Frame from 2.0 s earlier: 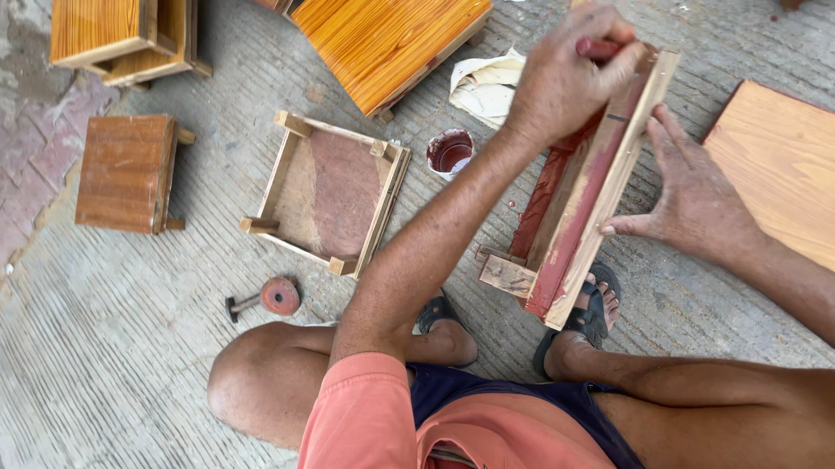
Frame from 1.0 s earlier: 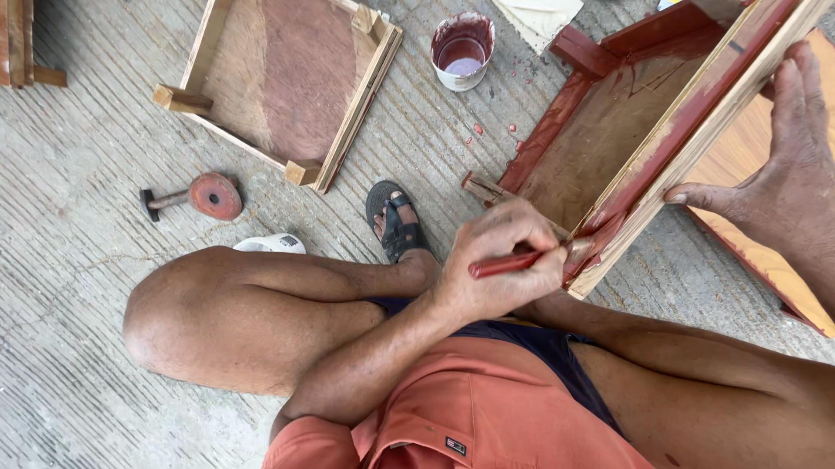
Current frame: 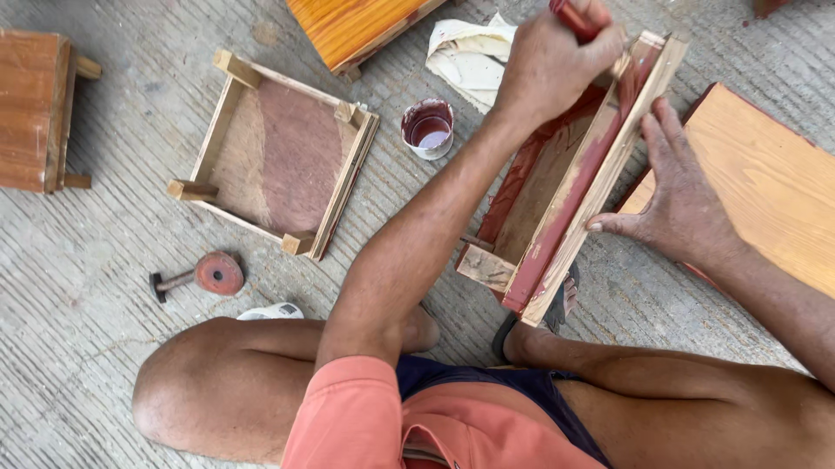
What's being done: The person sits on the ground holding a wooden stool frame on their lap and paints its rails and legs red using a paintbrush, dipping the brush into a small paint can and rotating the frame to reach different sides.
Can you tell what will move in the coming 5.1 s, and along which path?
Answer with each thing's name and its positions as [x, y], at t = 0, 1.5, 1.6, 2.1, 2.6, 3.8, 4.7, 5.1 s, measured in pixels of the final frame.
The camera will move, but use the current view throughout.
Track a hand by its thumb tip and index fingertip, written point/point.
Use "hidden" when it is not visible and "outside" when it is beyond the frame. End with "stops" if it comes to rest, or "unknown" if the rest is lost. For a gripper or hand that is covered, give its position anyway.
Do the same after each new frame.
partly red-painted wooden stool: [578, 182] [548, 181] [547, 179] [547, 179] [543, 180] [543, 179] [543, 176] [544, 172]
red-handled paintbrush: [590, 34] [592, 47] [581, 42] [574, 41] [570, 92] [538, 118] [516, 158] [504, 185]
left hand: [613, 34]/[596, 49] [609, 41]/[592, 41] [608, 38]/[590, 41] [595, 37]/[577, 39] [595, 87]/[585, 82] [557, 101]/[542, 102] [536, 155]/[525, 154] [525, 181]/[515, 177]
right hand: [590, 234]/[653, 111] [559, 229]/[613, 116] [560, 228]/[612, 115] [558, 227]/[610, 114] [554, 228]/[611, 109] [554, 225]/[608, 110] stops

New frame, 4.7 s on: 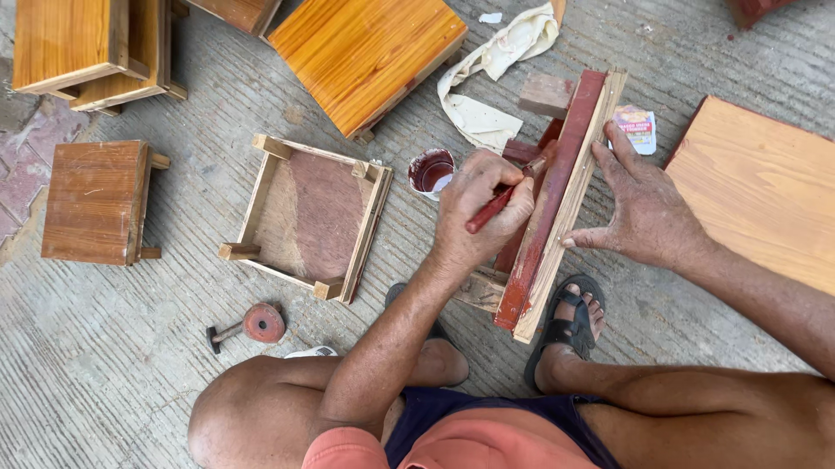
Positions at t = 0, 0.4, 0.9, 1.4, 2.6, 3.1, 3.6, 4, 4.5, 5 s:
partly red-painted wooden stool: [548, 206] [549, 202] [552, 201] [554, 199] [560, 190] [555, 195] [559, 192] [562, 191] stops
red-handled paintbrush: [511, 193] [503, 218] [483, 262] [512, 261] [492, 307] [507, 190] [489, 264] [480, 278] [482, 235] [476, 235]
left hand: [529, 188]/[518, 189] [522, 213]/[511, 210] [509, 248]/[497, 243] [532, 253]/[520, 246] [505, 301]/[495, 301] [520, 190]/[506, 195] [498, 259]/[484, 261] [501, 265]/[487, 265] [487, 233]/[476, 233] [471, 222]/[461, 223]
right hand: [568, 250]/[602, 139] [570, 246]/[602, 137] [572, 245]/[605, 135] [573, 242]/[604, 129] [576, 238]/[607, 127] [575, 240]/[608, 130] [579, 241]/[610, 131] [580, 239]/[613, 131] [584, 239]/[614, 130] [590, 241]/[625, 129]

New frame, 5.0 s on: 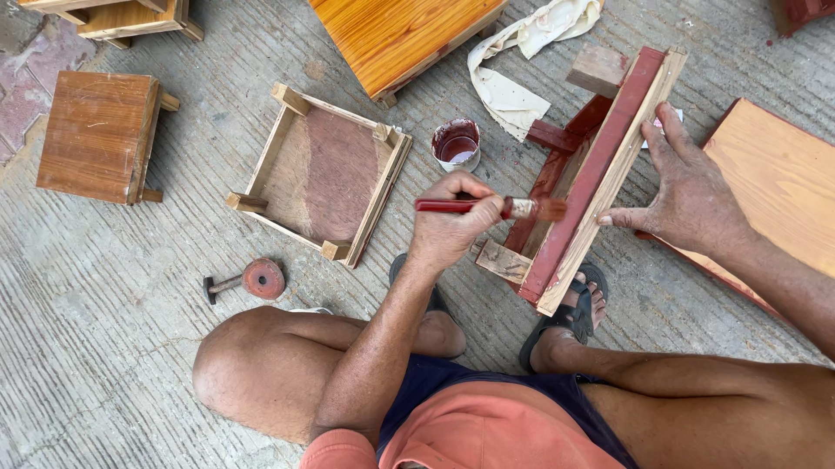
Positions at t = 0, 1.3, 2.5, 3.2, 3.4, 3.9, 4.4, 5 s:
partly red-painted wooden stool: [586, 179] [565, 187] [561, 189] [557, 191] [562, 192] [575, 194] [595, 199] [613, 205]
red-handled paintbrush: [493, 207] [553, 76] [528, 62] [500, 65] [536, 103] [562, 91] [601, 98] [602, 81]
left hand: [490, 193]/[480, 194] [569, 68]/[558, 72] [540, 59]/[532, 61] [518, 70]/[514, 70] [545, 97]/[537, 95] [564, 92]/[560, 88] [605, 84]/[597, 90] [604, 80]/[600, 85]
right hand: [602, 227]/[653, 119] [587, 213]/[614, 127] [580, 214]/[607, 132] [578, 217]/[605, 136] [583, 217]/[612, 134] [600, 220]/[630, 134] [627, 227]/[661, 139] [650, 236]/[681, 144]

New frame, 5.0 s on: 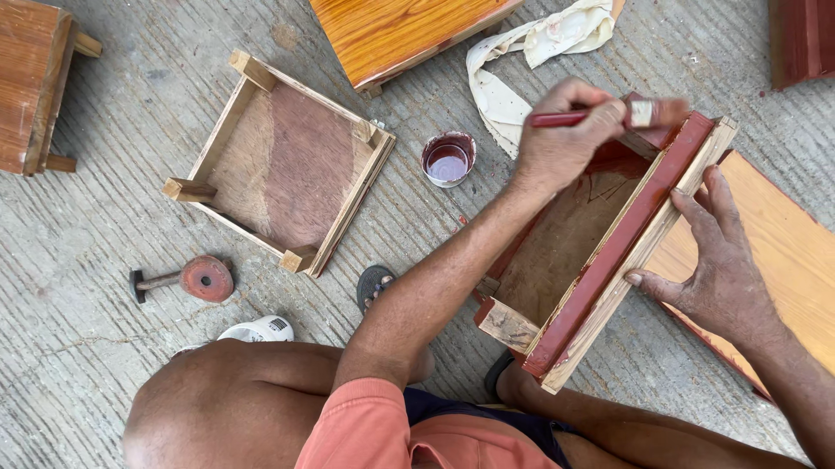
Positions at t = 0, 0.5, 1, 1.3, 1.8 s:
partly red-painted wooden stool: [600, 245] [607, 247] [614, 249] [616, 253] [625, 257]
red-handled paintbrush: [611, 116] [622, 100] [618, 124] [601, 144] [599, 195]
left hand: [614, 115]/[607, 119] [641, 102]/[631, 105] [634, 123]/[624, 126] [608, 143]/[602, 146] [604, 183]/[598, 185]
right hand: [632, 282]/[677, 194] [640, 283]/[689, 195] [647, 288]/[694, 199] [652, 289]/[700, 200] [660, 292]/[712, 198]

